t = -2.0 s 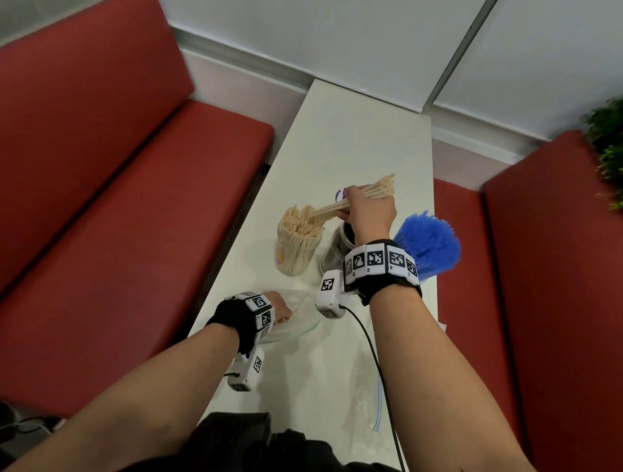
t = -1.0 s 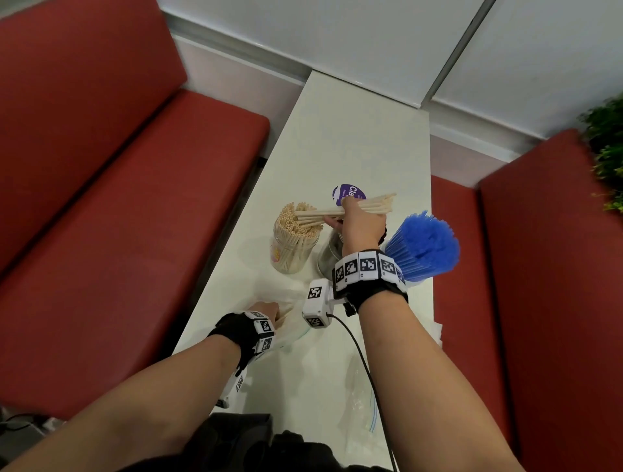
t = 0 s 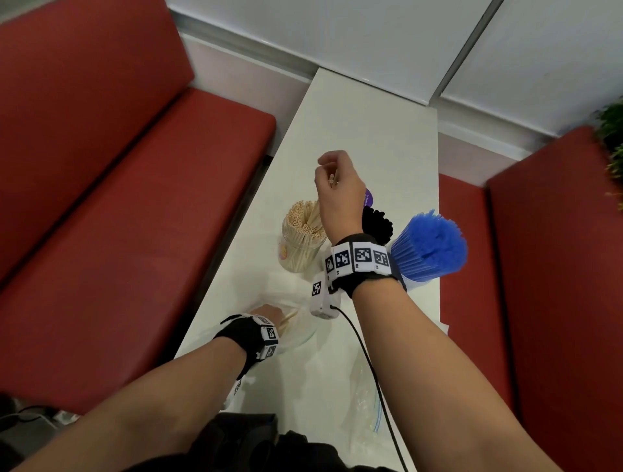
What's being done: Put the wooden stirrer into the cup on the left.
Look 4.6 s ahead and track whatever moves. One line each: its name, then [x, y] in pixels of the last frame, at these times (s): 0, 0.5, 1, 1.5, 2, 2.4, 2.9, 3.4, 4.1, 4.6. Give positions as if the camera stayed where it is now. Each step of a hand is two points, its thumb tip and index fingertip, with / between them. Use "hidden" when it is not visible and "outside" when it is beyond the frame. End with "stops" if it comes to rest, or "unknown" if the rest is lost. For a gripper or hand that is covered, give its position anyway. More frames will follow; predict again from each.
bundle of wooden stirrers: [286, 318] [285, 320] [285, 321] [289, 297] [295, 303] [301, 308] [303, 305] [309, 291] [296, 262] [299, 233]
clear zip bag with blue-green seal: [280, 325] [284, 324] [282, 322] [282, 306] [287, 323] [304, 346] [296, 354] [294, 412] stops
left hand: [274, 328]/[270, 325] [271, 331]/[272, 320] [272, 326]/[270, 313] [291, 299]/[282, 304] [292, 301]/[295, 310] [312, 318]/[305, 325] [315, 313]/[304, 328] [326, 291]/[326, 294] [327, 237]/[320, 253] [328, 225]/[314, 244]
right hand: [324, 174]/[318, 167] [300, 169]/[297, 157] [285, 217]/[309, 190] [288, 217]/[305, 193] [284, 298]/[299, 309] [316, 313]/[317, 329] [312, 311]/[307, 295] [309, 265]/[296, 271] [332, 237]/[296, 269] [328, 236]/[288, 267]

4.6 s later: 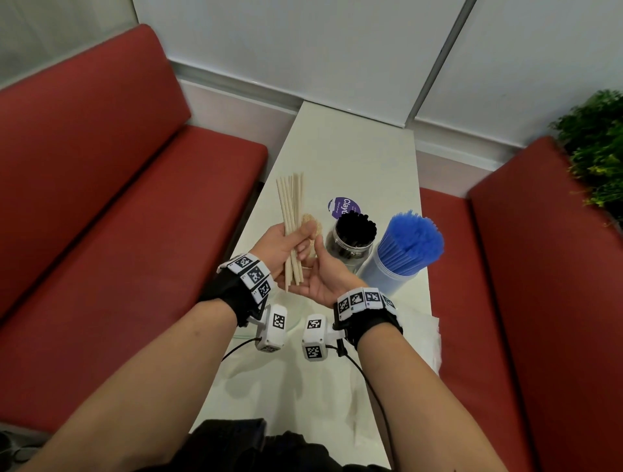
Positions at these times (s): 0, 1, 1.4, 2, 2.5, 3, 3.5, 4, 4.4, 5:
bundle of wooden stirrers: [292, 230] [306, 248] [333, 199] [345, 214] [345, 217] [321, 218] hidden hidden hidden hidden
clear zip bag with blue-green seal: [284, 341] [284, 341] [284, 341] [277, 305] [272, 301] [268, 304] [269, 310] [274, 310] [280, 312] [283, 325]
left hand: [316, 220]/[306, 239] [294, 259]/[305, 266] [276, 256]/[291, 271] [276, 309]/[278, 301] [273, 310]/[271, 305] [271, 309]/[267, 302] [274, 309]/[267, 300] [281, 312]/[272, 316] [286, 303]/[282, 309] [290, 271]/[294, 276]
right hand: [318, 235]/[285, 264] [287, 231]/[295, 241] [325, 193]/[326, 193] [343, 206]/[342, 208] [342, 210]/[342, 212] [312, 217]/[312, 224] [299, 208]/[299, 194] [280, 234]/[295, 209] [283, 280]/[275, 285] [296, 321]/[293, 314]

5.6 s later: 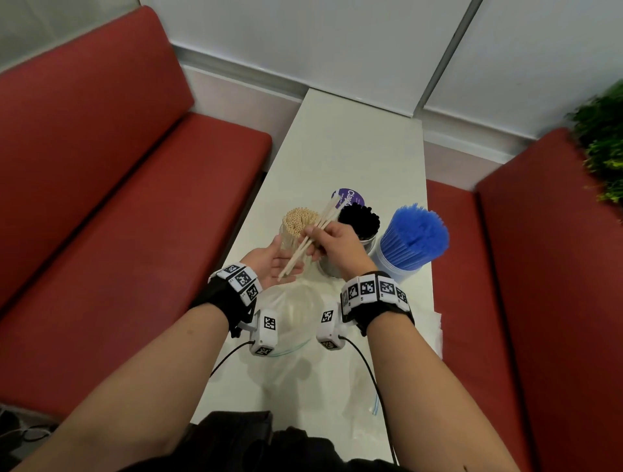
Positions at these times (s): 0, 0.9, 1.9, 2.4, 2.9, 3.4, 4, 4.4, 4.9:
small bundle of wooden stirrers: [312, 236] [334, 196] [304, 225] hidden hidden hidden hidden hidden hidden
clear zip bag with blue-green seal: [290, 319] [290, 319] [290, 319] [290, 319] [290, 319] [294, 321] [308, 311] [333, 311] [327, 295]
left hand: [279, 235]/[301, 259] [284, 258]/[292, 272] [275, 260]/[282, 274] [267, 268]/[274, 279] [262, 273]/[268, 284] [317, 340]/[307, 306] [300, 268]/[285, 277] [344, 289]/[319, 281] [296, 256]/[299, 258]
right hand: [307, 229]/[304, 240] [332, 192]/[329, 195] [307, 216]/[308, 213] [284, 229]/[308, 199] [284, 237]/[295, 210] [331, 301]/[333, 300] [311, 318]/[311, 314] [342, 274]/[345, 284] [351, 260]/[357, 271]

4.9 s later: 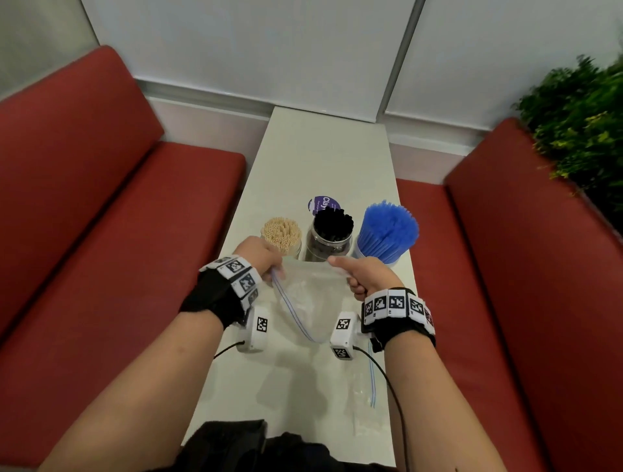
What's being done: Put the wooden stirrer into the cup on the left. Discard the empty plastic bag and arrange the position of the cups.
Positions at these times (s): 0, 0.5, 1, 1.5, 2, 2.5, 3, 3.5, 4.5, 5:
clear zip bag with blue-green seal: [311, 295] [297, 258] [293, 254] [322, 235] [299, 220] [296, 199] [293, 187] [296, 203] [314, 218] [312, 205]
left hand: [277, 263]/[281, 265] [257, 217]/[254, 238] [290, 214]/[300, 215] [288, 233]/[298, 207] [282, 189]/[278, 184] [251, 179]/[263, 172] [234, 146]/[242, 159] [274, 159]/[278, 150] [237, 149]/[253, 173] [242, 142]/[258, 149]
right hand: [330, 260]/[337, 270] [341, 253]/[359, 273] [296, 239]/[298, 238] [361, 217]/[350, 224] [288, 219]/[295, 202] [343, 179]/[329, 189] [342, 186]/[337, 186] [326, 195]/[330, 186] [384, 197]/[372, 199] [373, 195]/[389, 168]

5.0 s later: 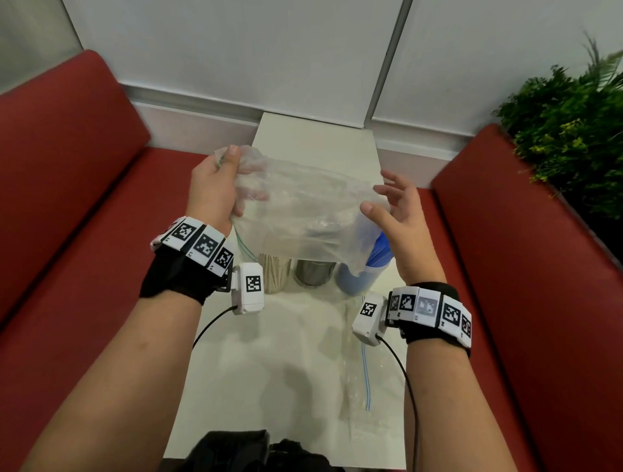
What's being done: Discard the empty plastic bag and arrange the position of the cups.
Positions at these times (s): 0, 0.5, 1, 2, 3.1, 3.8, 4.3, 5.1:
clear zip bag with blue-green seal: [306, 211] [290, 211] [303, 229] [341, 214] [339, 205] [353, 220] [351, 264] [403, 319]
left hand: [235, 149]/[251, 155] [223, 141]/[240, 150] [314, 158]/[320, 171] [278, 183]/[284, 185] [292, 169]/[295, 174] [306, 190]/[317, 176] [318, 219]/[324, 212] [426, 296]/[431, 288]
right hand: [365, 200]/[380, 173] [362, 207]/[353, 201] [305, 205]/[308, 191] [432, 179]/[401, 181] [422, 185]/[405, 187] [413, 231]/[405, 221] [431, 286]/[419, 277] [416, 321]/[415, 320]

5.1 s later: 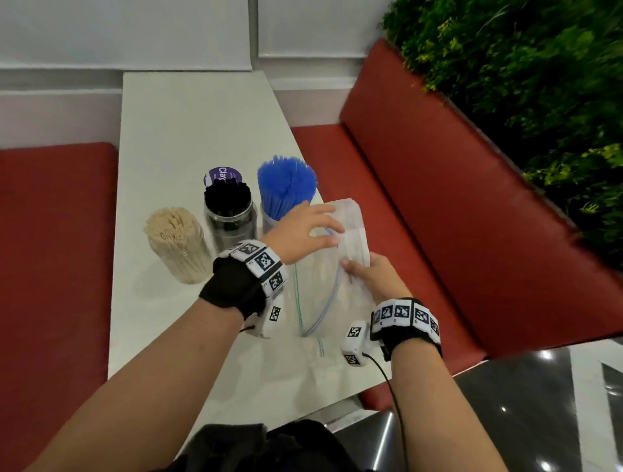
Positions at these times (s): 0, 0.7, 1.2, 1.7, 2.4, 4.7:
clear zip bag with blue-green seal: [329, 265] [329, 290] [307, 287] [227, 292] [70, 369] [154, 412]
clear zip bag with blue seal: [331, 331] [325, 319] [307, 316] [226, 308] [83, 380] [150, 417]
left hand: [341, 238]/[345, 228] [315, 299]/[283, 272] [291, 301]/[288, 291] [157, 284]/[186, 296] [80, 395]/[78, 375] [148, 421]/[150, 419]
right hand: [342, 262]/[342, 261] [330, 310]/[362, 286] [319, 308]/[323, 284] [254, 289]/[251, 288] [113, 359]/[110, 375] [156, 397]/[152, 394]

